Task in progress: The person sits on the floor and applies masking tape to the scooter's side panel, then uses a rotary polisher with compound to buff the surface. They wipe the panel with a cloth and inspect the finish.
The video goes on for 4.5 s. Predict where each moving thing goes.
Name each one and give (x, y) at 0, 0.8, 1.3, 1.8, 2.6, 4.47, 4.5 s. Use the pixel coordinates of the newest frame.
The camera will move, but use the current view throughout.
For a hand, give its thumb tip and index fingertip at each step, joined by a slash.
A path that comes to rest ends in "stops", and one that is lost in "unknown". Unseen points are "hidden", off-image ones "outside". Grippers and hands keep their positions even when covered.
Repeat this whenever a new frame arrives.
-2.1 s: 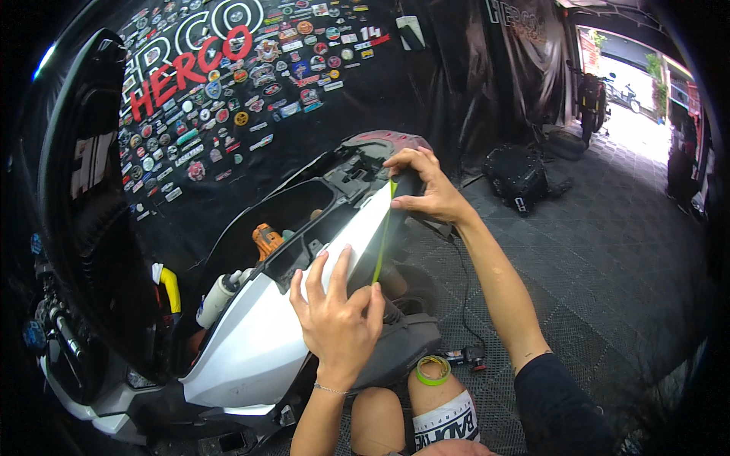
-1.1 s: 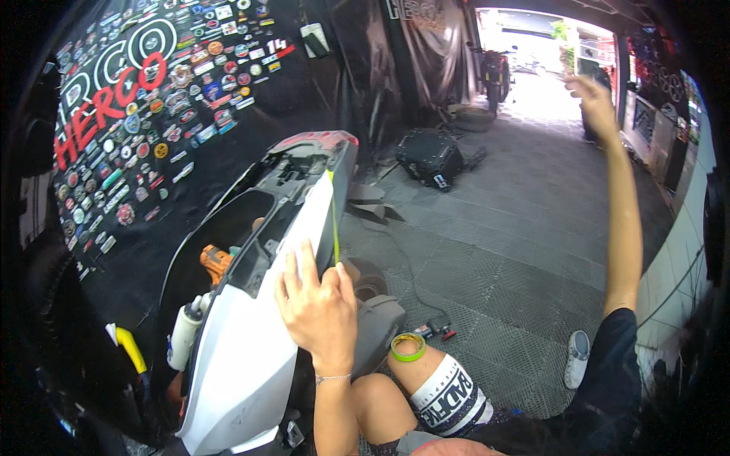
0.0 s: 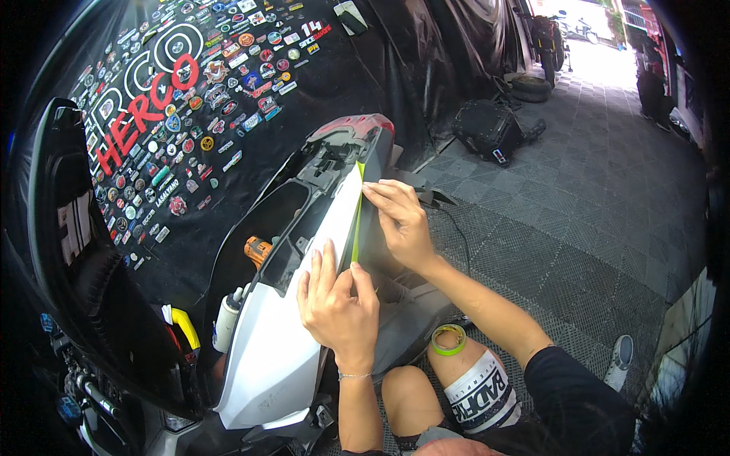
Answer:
left hand: (353, 268)/(352, 273) (373, 265)/(370, 271) (355, 269)/(356, 274) (351, 268)/(352, 272) (349, 268)/(349, 269) (358, 282)/(356, 290) (357, 282)/(356, 290)
right hand: (382, 210)/(365, 190) (383, 217)/(366, 190) (384, 224)/(365, 191) (384, 227)/(363, 194) (384, 241)/(359, 213) (358, 271)/(356, 236) (358, 271)/(356, 236)

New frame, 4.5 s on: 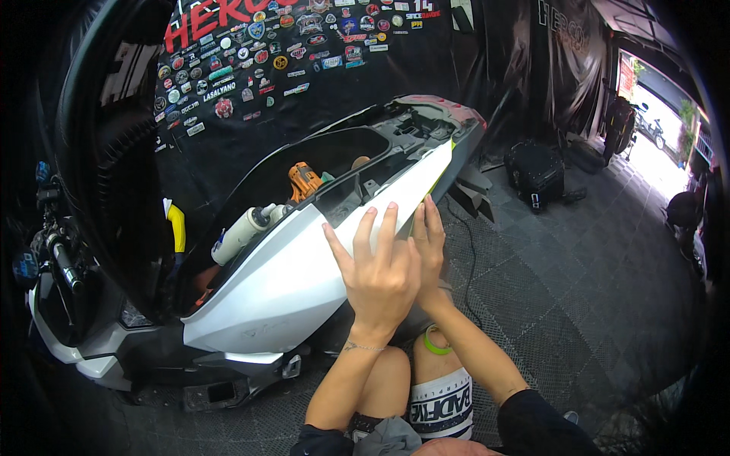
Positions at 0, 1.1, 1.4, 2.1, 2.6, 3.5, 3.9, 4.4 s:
strip of green masking tape: (432, 187) (427, 192) (423, 191) (419, 191) (419, 196) (435, 150) stops
left hand: (407, 245)/(400, 253) (399, 241)/(396, 241) (398, 238)/(395, 241) (387, 252)/(383, 260) (384, 260)/(380, 264) (273, 249)/(250, 234) (285, 247)/(260, 233) (298, 241)/(267, 230)
right hand: (402, 238)/(419, 204) (392, 247)/(406, 215) (392, 247)/(403, 216) (389, 251)/(405, 214) (383, 258)/(399, 223) (397, 245)/(430, 204) (447, 166)/(451, 147) (444, 192)/(447, 169)

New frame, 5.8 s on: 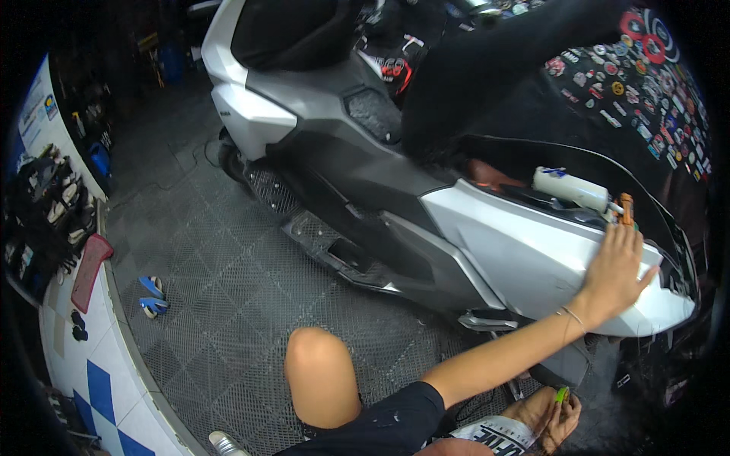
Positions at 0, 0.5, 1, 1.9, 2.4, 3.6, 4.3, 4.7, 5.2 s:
green masking tape roll: (561, 397) (331, 309) (309, 225) stops
right hand: (563, 399)/(572, 395) (495, 307)/(512, 301) (531, 213)/(541, 211) (371, 414)/(377, 415) (354, 419)/(353, 409) outside (563, 301)/(572, 304) (560, 293)/(564, 299) (560, 298)/(564, 302)

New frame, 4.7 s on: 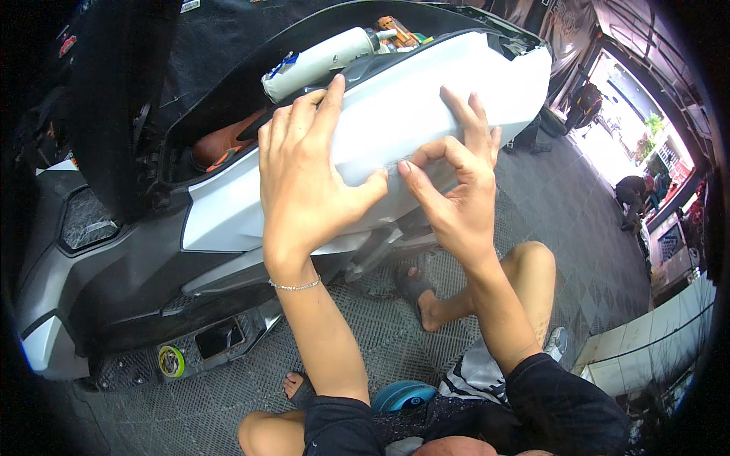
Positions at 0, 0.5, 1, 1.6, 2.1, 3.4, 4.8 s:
left hand: (370, 173)/(337, 82) (370, 176)/(342, 80) (370, 175)/(343, 80) (373, 173)/(339, 84) (376, 170)/(341, 83) (373, 174)/(342, 87) (410, 167)/(344, 83)
right hand: (408, 168)/(420, 169) (414, 171)/(423, 171) (413, 169)/(420, 168) (412, 166)/(423, 165) (418, 160)/(424, 153) (421, 160)/(451, 142) (430, 152)/(456, 139)

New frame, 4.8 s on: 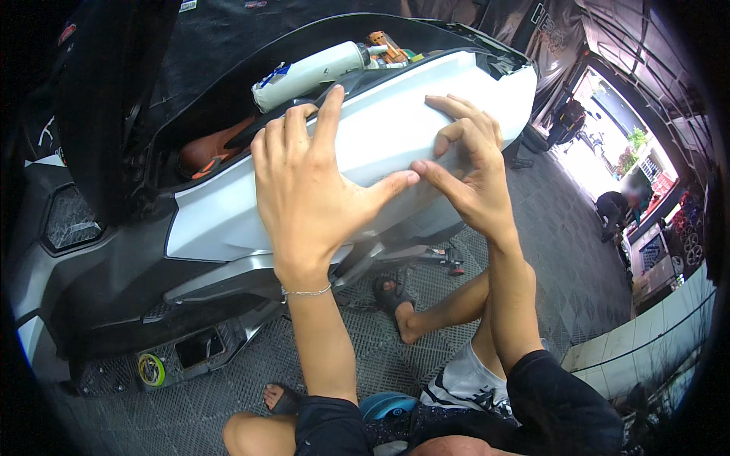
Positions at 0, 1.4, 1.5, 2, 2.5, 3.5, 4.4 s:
left hand: (395, 182)/(335, 95) (369, 188)/(338, 98) (367, 186)/(337, 99) (361, 185)/(330, 99) (358, 167)/(327, 102) (326, 141)/(309, 109) (361, 142)/(322, 103)
right hand: (416, 167)/(443, 156) (407, 186)/(443, 154) (394, 185)/(437, 148) (377, 171)/(392, 128) (392, 160)/(393, 126) (330, 254)/(342, 199) (359, 239)/(368, 191)

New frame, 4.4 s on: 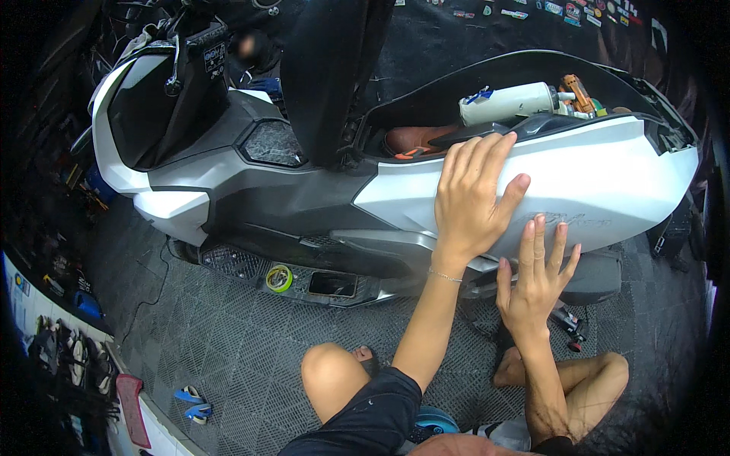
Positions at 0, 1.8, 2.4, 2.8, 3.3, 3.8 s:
black smartphone: (333, 284) (320, 286) (404, 372) (436, 377) (586, 350) (559, 332)
left hand: (529, 179)/(509, 137) (527, 199)/(512, 130) (519, 187)/(504, 127) (510, 181)/(496, 126) (513, 186)/(500, 129) (520, 198)/(504, 134)
right hand: (505, 261)/(527, 223) (376, 315)/(382, 306) (396, 366)/(404, 355) (430, 384)/(435, 371) (528, 371)/(560, 330) (514, 365)/(548, 325)

